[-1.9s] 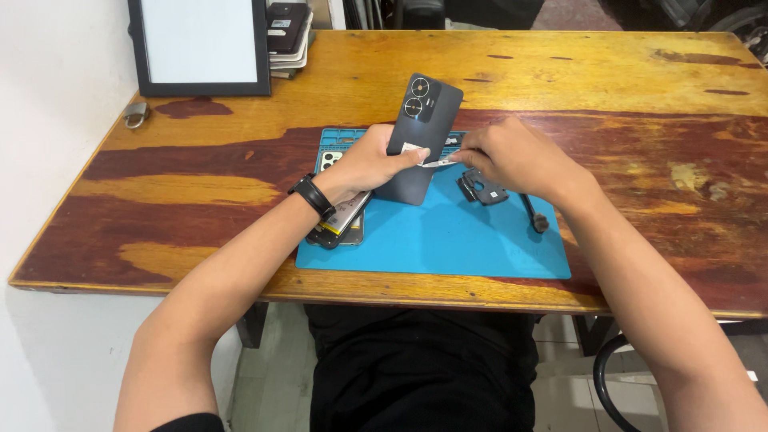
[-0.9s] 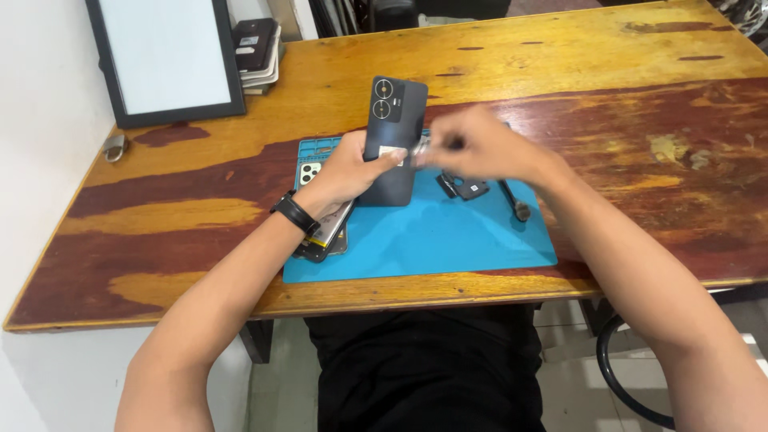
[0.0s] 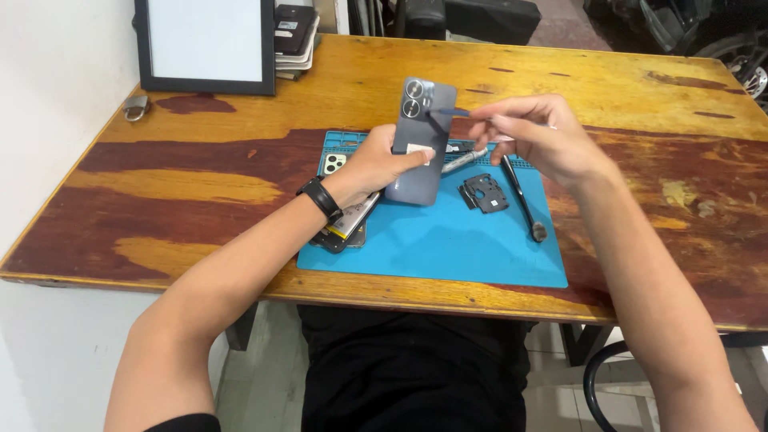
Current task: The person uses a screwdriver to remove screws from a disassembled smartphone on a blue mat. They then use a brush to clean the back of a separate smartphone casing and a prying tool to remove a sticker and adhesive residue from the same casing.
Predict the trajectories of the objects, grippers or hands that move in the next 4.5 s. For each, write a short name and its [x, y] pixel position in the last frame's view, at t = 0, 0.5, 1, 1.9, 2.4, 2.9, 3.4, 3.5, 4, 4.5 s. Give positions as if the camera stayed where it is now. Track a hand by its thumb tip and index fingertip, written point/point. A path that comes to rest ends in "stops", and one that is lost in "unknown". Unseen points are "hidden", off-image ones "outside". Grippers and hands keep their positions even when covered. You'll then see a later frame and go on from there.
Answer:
blue and silver prying tool: [490, 118] [471, 167] [462, 173] [464, 161] [456, 169] [453, 174] [453, 169] [454, 169] [455, 174] [455, 178]
left hand: [430, 154]/[430, 147] [432, 165]/[428, 122] [438, 175]/[451, 116] [435, 160]/[429, 110] [435, 156]/[435, 154] [432, 158]/[431, 156] [431, 157]/[432, 157] [431, 157]/[432, 157] stops
right hand: [496, 121]/[477, 117] [479, 178]/[453, 150] [452, 167]/[451, 169] [455, 162]/[452, 161] [444, 171]/[454, 180] [440, 175]/[444, 183] [440, 173]/[447, 186] [439, 173]/[445, 184] [439, 178]/[447, 183] [439, 181]/[448, 187]

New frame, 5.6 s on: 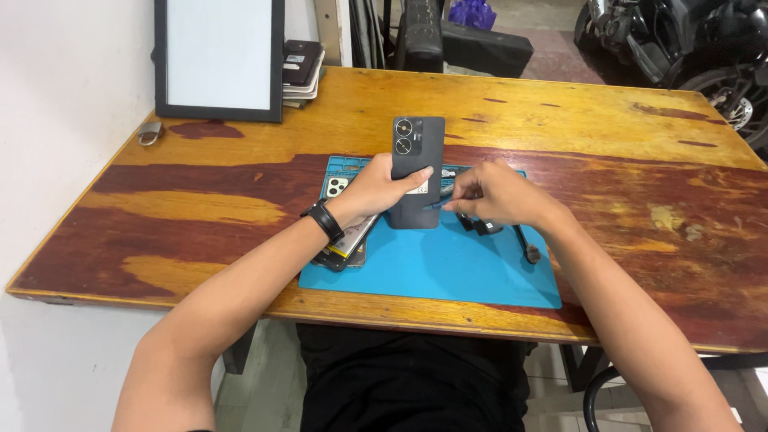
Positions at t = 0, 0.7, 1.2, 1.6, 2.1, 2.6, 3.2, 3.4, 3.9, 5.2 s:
blue and silver prying tool: [460, 200] [459, 194] [460, 195] [460, 197] [454, 198] [453, 204] [453, 208] [477, 178] [478, 171] [468, 181]
left hand: [429, 173]/[430, 177] [430, 174]/[429, 180] [429, 174]/[429, 177] [428, 173]/[429, 176] [428, 172]/[428, 177] [427, 166]/[431, 175] [427, 169]/[429, 181] [428, 182]/[426, 181] [436, 202]/[438, 184] [431, 178]/[433, 183]
right hand: [446, 212]/[463, 211] [449, 208]/[459, 206] [449, 210]/[460, 210] [444, 204]/[457, 204] [439, 203]/[453, 208] [435, 209]/[449, 215] [439, 214]/[456, 221] [462, 182]/[471, 180] [465, 169]/[477, 180] [455, 187]/[469, 193]

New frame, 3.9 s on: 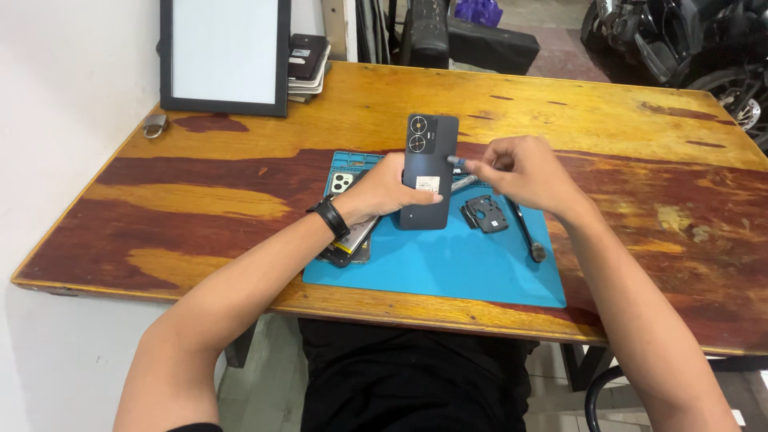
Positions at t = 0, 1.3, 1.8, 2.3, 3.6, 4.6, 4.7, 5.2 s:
dark gray phone back casing: [428, 172] [425, 171] [423, 171] [424, 169] [434, 188] [435, 189] [433, 176] [401, 161]
blue and silver prying tool: [482, 168] [472, 178] [471, 177] [469, 185] [472, 181] [470, 187] [472, 182] [451, 180]
left hand: [440, 199]/[442, 181] [435, 175]/[437, 181] [433, 176]/[433, 181] [435, 175]/[435, 179] [439, 208]/[440, 184] [440, 208]/[440, 190] [441, 194]/[437, 178] [408, 131]/[421, 148]
right hand: [469, 167]/[482, 178] [459, 185]/[473, 190] [458, 183]/[471, 191] [455, 191]/[471, 196] [447, 186]/[459, 181] [452, 196]/[467, 193] [454, 187]/[470, 183] [438, 189]/[434, 173]

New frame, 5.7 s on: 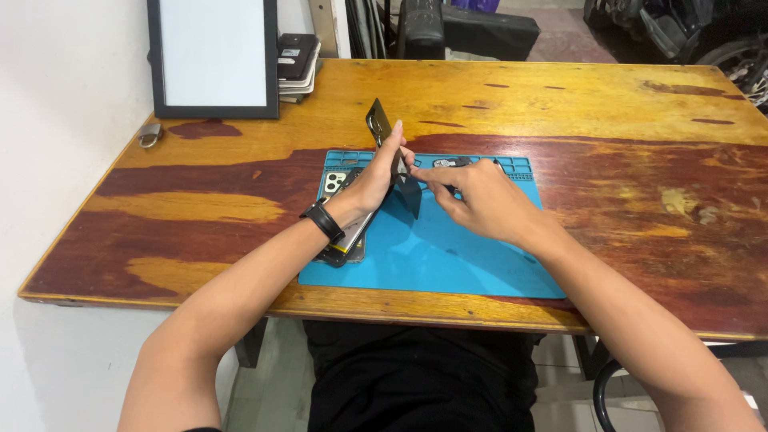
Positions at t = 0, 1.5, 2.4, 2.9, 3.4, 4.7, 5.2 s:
blue and silver prying tool: [448, 186] [451, 182] [442, 189] [455, 178] [442, 181] [458, 176] [472, 170]
left hand: [393, 127]/[411, 155] [388, 120]/[416, 138] [403, 140]/[407, 127] [403, 142]/[408, 128] [405, 143]/[412, 129] [400, 125]/[416, 147] [373, 111]/[400, 141]
right hand: [438, 190]/[413, 172] [442, 185]/[422, 168] [437, 194]/[412, 171] [443, 179]/[423, 159] [439, 180]/[419, 161] [445, 178]/[428, 162] [472, 178]/[470, 172]

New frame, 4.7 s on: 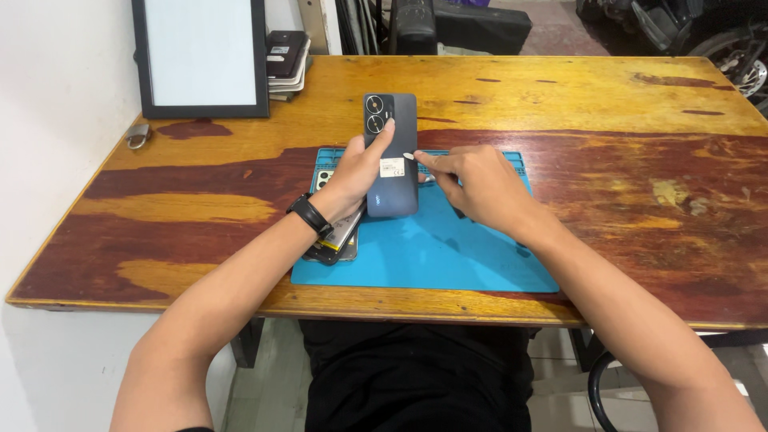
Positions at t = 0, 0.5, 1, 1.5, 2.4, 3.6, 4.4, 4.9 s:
dark gray phone back casing: [391, 155] [377, 152] [398, 168] [388, 166] [385, 165] [387, 168] stops
blue and silver prying tool: [449, 173] [464, 166] [480, 174] [461, 188] stops
black cleaning brush: [522, 248] [522, 248] [522, 248] [483, 209] [392, 142] [446, 145] [429, 138] [438, 152]
left hand: [391, 122]/[407, 144] [363, 109]/[392, 138] [419, 153]/[419, 138] [358, 106]/[419, 123] [350, 104]/[409, 125] [363, 109]/[417, 132] stops
right hand: [438, 174]/[420, 159] [465, 174]/[463, 169] [500, 180]/[514, 174] [484, 192]/[490, 139] [455, 142]/[458, 136] [461, 154]/[458, 140] [464, 137]/[492, 154] [463, 154]/[484, 162]

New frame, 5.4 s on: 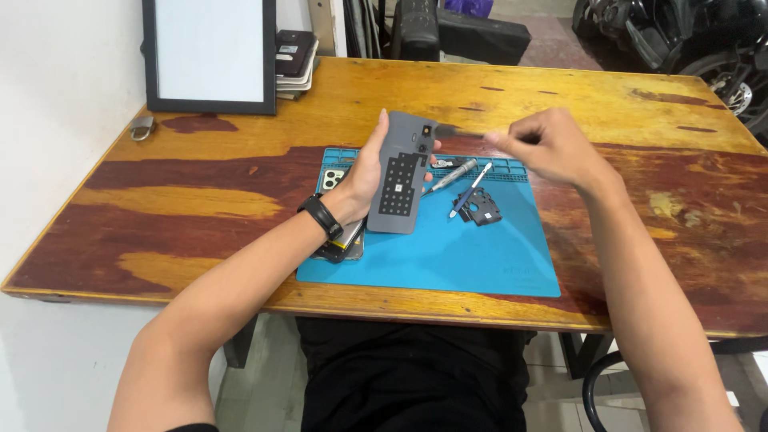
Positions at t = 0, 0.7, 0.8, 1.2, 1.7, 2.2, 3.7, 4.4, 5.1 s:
black cleaning brush: [486, 134] [468, 144] [468, 144] [469, 128] [467, 136] [466, 130] [450, 149] [444, 138] [463, 131]
right hand: [491, 139]/[526, 163] [471, 148]/[478, 151] [471, 148]/[479, 152] [468, 136]/[498, 143] [470, 136]/[509, 167] [466, 139]/[492, 138] [453, 158]/[476, 154] [453, 142]/[468, 159] [470, 136]/[497, 162]

